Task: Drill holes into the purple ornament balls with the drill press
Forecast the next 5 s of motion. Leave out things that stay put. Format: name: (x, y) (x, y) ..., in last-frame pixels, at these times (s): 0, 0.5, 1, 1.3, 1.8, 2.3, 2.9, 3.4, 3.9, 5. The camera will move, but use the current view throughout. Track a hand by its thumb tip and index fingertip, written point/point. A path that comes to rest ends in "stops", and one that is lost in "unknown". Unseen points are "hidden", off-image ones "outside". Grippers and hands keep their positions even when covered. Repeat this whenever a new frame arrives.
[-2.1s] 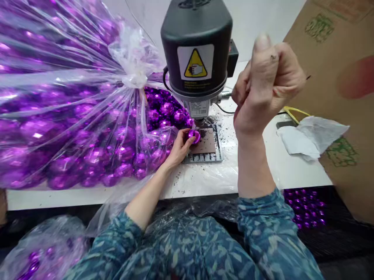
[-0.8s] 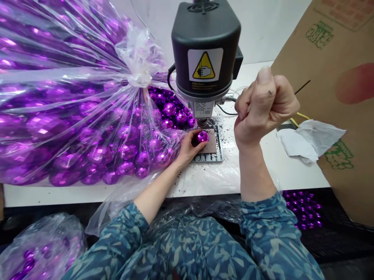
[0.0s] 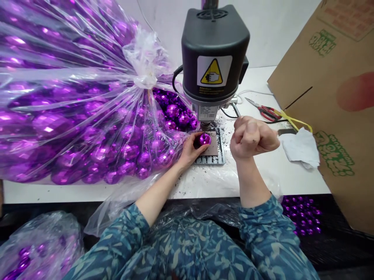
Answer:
drill press feed lever: (236, 110) (235, 103) (235, 102) (236, 103) (238, 101) (238, 103) (241, 104) (240, 104) (238, 103) (236, 108)
purple ornament ball: (205, 140) (202, 165) hidden hidden hidden hidden hidden hidden hidden hidden
purple ornament ball: hidden hidden hidden hidden (184, 143) (202, 148) (196, 137) (202, 140) stops
left hand: (208, 144)/(202, 133) (209, 168)/(205, 158) (196, 213)/(207, 220) (200, 180)/(212, 181) (186, 149)/(185, 142) (192, 139)/(202, 138) (198, 139)/(192, 131) (206, 146)/(199, 133) (210, 146)/(200, 134) (211, 146)/(201, 134)
right hand: (248, 124)/(253, 140) (274, 36)/(273, 86) (273, 48)/(269, 90) (280, 55)/(267, 94) (301, 49)/(269, 97) (302, 55)/(268, 99) (293, 59)/(269, 102) (278, 62)/(266, 103) (303, 57)/(270, 107) (253, 109)/(255, 134)

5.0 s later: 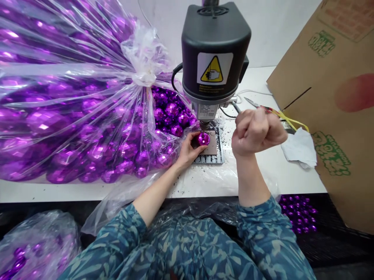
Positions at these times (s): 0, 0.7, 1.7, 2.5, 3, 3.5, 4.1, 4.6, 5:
purple ornament ball: hidden hidden (199, 146) (200, 137) (203, 140) (203, 140) (203, 139) (202, 140) (200, 213)
left hand: (210, 146)/(201, 134) (190, 215)/(202, 223) (193, 140)/(195, 138) (200, 140)/(194, 132) (208, 146)/(201, 134) (209, 146)/(200, 135) (208, 146)/(200, 135) (208, 146)/(199, 136) (200, 220)/(205, 203)
right hand: (253, 109)/(254, 133) (277, 52)/(267, 95) (288, 57)/(266, 100) (283, 66)/(264, 102) (288, 62)/(268, 104) (270, 91)/(255, 124) (252, 117)/(250, 135) (274, 40)/(265, 97) (274, 31)/(275, 73)

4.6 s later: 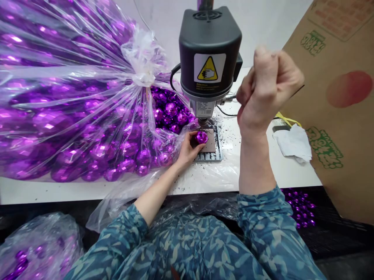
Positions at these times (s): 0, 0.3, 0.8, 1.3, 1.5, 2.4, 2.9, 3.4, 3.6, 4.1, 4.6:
purple ornament ball: (201, 138) (200, 207) hidden hidden hidden hidden hidden hidden hidden hidden hidden
left hand: (207, 143)/(198, 133) (201, 214)/(205, 197) (185, 197)/(187, 194) (194, 217)/(196, 217) (195, 220)/(196, 221) (197, 263)/(200, 245) (190, 192)/(194, 184) (175, 156)/(179, 150) (175, 159)/(178, 155) (190, 123)/(193, 117) (193, 126)/(194, 115)
right hand: (262, 40)/(258, 93) (264, 31)/(266, 70) (265, 31)/(266, 68) (262, 31)/(265, 68) (264, 30)/(266, 66) (277, 7)/(259, 76) (273, 12)/(261, 77) (270, 18)/(258, 80) (269, 20)/(258, 81) (269, 17)/(263, 82) (272, 25)/(262, 82)

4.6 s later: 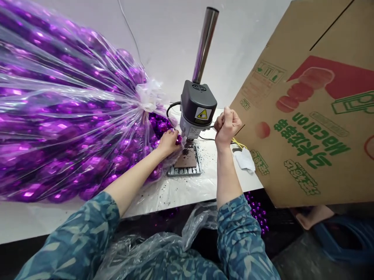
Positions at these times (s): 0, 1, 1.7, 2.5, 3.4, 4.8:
purple ornament ball: (178, 139) (179, 157) (184, 159) (177, 153) (184, 154) (185, 154)
left hand: (177, 145)/(178, 136) (180, 156)/(179, 151) (178, 155)/(180, 152) (175, 150)/(174, 146) (189, 158)/(183, 148) (189, 159)/(184, 150)
right hand: (228, 104)/(225, 123) (227, 107)/(225, 126) (228, 107)/(225, 126) (228, 108)/(225, 127) (229, 108)/(225, 127) (218, 137)/(220, 148)

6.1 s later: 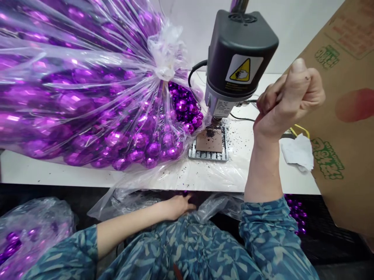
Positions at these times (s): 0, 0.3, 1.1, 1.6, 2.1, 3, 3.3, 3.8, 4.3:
drill press feed lever: (251, 101) (253, 101) (257, 101) (258, 101) (259, 101) (257, 103) (255, 105) (254, 103) (257, 96)
purple ornament ball: hidden hidden (205, 142) (202, 134) (209, 133) (211, 136) (211, 136) (211, 137) (208, 154)
left hand: (186, 214)/(198, 210) (206, 179)/(217, 180) (198, 132)/(205, 132) (203, 133)/(196, 128) (211, 135)/(206, 126) (215, 142)/(209, 132) (215, 142)/(209, 132) (214, 142)/(209, 132) (213, 162)/(212, 152)
right hand: (301, 57)/(284, 98) (304, 58)/(285, 101) (313, 66)/(284, 102) (304, 68)/(282, 104) (311, 66)/(283, 104) (296, 84)/(275, 117) (287, 99)/(273, 127) (291, 84)/(277, 120) (320, 35)/(298, 80)

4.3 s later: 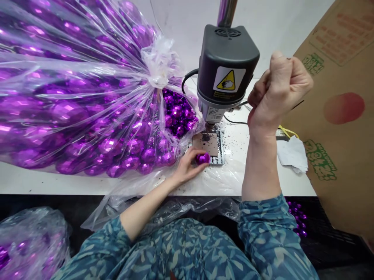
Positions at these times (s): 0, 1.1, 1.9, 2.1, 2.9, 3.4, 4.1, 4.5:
drill press feed lever: (243, 103) (241, 106) (247, 107) (247, 106) (251, 108) (249, 109) (243, 110) (242, 113)
purple ornament ball: hidden hidden (192, 119) (189, 125) (199, 141) (203, 141) stops
left hand: (208, 167)/(206, 157) (198, 211)/(200, 205) (194, 124)/(195, 118) (187, 121)/(188, 117) (203, 146)/(197, 135) (209, 147)/(201, 135) stops
right hand: (289, 52)/(279, 88) (276, 52)/(277, 87) (295, 55)/(269, 97) (294, 57)/(270, 99) (303, 63)/(269, 98) (305, 64)/(269, 98) (272, 99)/(259, 127) (266, 113)/(258, 135)

